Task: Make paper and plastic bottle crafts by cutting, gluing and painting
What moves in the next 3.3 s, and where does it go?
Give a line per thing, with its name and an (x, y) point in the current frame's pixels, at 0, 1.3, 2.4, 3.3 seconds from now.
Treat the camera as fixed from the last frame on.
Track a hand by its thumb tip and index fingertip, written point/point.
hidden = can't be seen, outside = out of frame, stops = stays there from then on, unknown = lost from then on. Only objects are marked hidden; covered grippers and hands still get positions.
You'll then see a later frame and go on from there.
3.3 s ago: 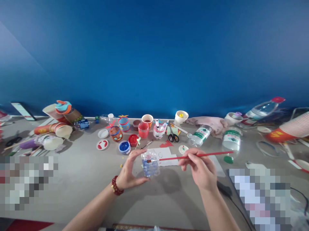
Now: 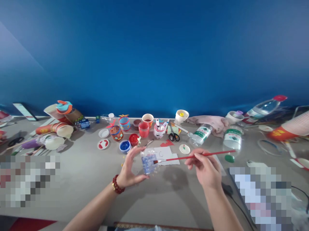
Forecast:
left hand: (148, 180)/(135, 148) (147, 175)/(134, 145) (147, 173)/(135, 145) unknown

